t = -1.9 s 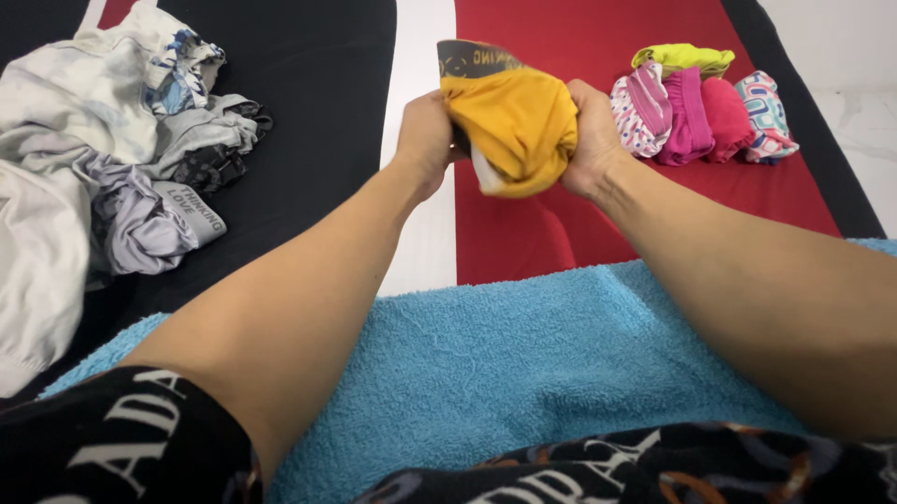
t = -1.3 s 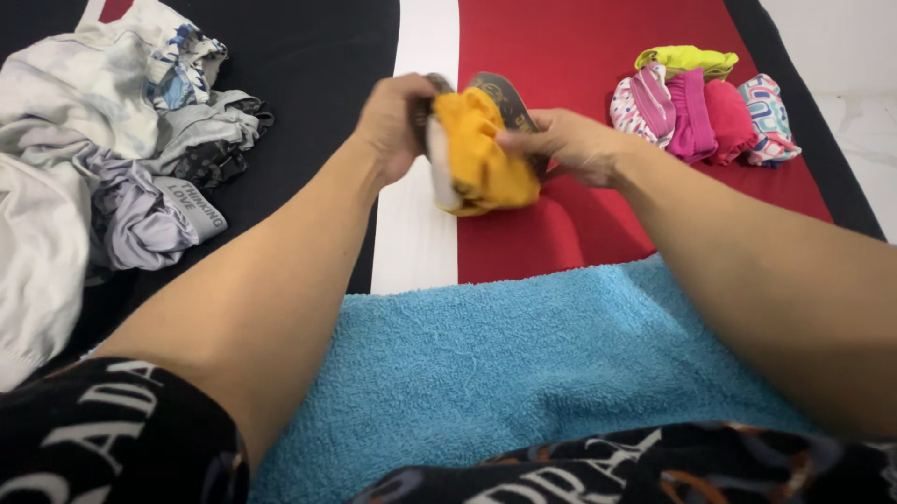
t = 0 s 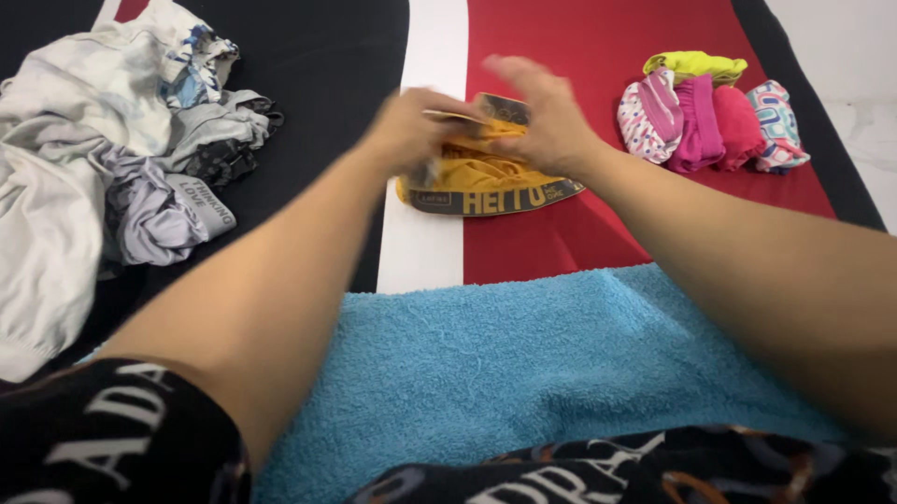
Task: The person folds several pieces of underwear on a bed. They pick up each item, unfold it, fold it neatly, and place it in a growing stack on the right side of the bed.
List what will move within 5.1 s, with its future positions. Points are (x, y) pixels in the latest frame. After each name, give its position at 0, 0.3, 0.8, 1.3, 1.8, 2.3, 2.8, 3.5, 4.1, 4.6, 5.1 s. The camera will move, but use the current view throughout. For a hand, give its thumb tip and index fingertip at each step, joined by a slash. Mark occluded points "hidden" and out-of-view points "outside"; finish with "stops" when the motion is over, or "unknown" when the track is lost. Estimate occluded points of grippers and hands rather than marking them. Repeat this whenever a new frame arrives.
yellow boxer briefs with grey waistband: (484, 165) (483, 131) (458, 134) (461, 118) (461, 129) (457, 95) (453, 121) (457, 128) (465, 123) (473, 188) (460, 187)
left hand: (457, 129)/(468, 120) (409, 105)/(399, 81) (328, 111)/(329, 109) (317, 100)/(326, 117) (328, 171)/(329, 191) (297, 77)/(311, 79) (302, 166)/(327, 157) (305, 129)/(304, 124) (327, 144)/(330, 148) (324, 140)/(333, 147) (350, 164)/(351, 173)
right hand: (500, 142)/(506, 92) (572, 67)/(576, 60) (585, 94)/(588, 89) (620, 62)/(601, 71) (628, 163)/(606, 159) (634, 77)/(627, 56) (626, 154)/(607, 158) (592, 114)/(590, 93) (585, 122)/(580, 120) (603, 114)/(602, 124) (532, 84)/(520, 102)

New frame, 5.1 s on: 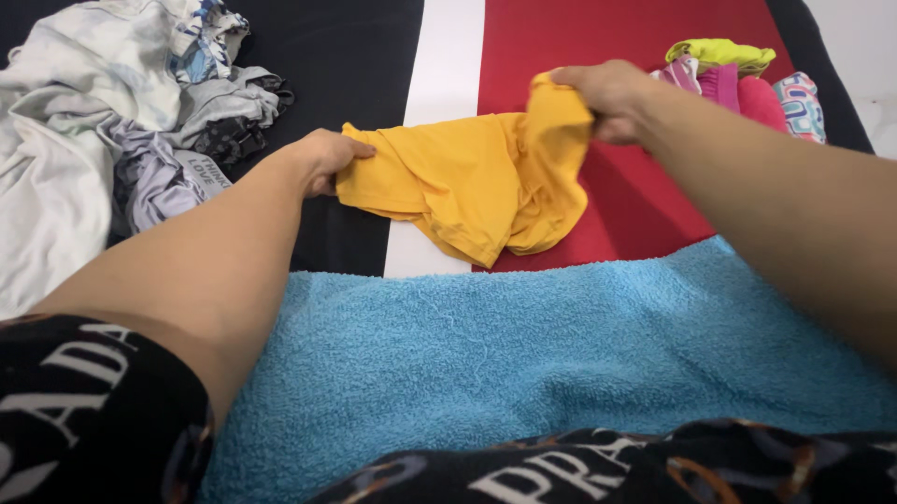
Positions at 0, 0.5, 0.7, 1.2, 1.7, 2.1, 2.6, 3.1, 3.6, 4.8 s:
yellow boxer briefs with grey waistband: (479, 175) (472, 181) (489, 186) (504, 180) (495, 182) (489, 176) (491, 143) (495, 143) (490, 139) (508, 140)
left hand: (371, 148)/(372, 158) (417, 111)/(418, 112) (480, 119)/(476, 117) (506, 126)/(512, 143) (466, 163)/(490, 165) (445, 185)/(492, 171) (482, 142)/(473, 142) (478, 136)/(458, 126) (492, 153)/(478, 152) (509, 140)/(480, 146)
right hand: (558, 72)/(544, 91) (492, 143)/(483, 136) (500, 154)/(476, 143) (540, 122)/(534, 112) (526, 175)/(495, 161) (531, 194)/(504, 189) (519, 154)/(519, 140) (506, 172)/(507, 165) (500, 135)/(517, 124) (528, 143)/(516, 150)

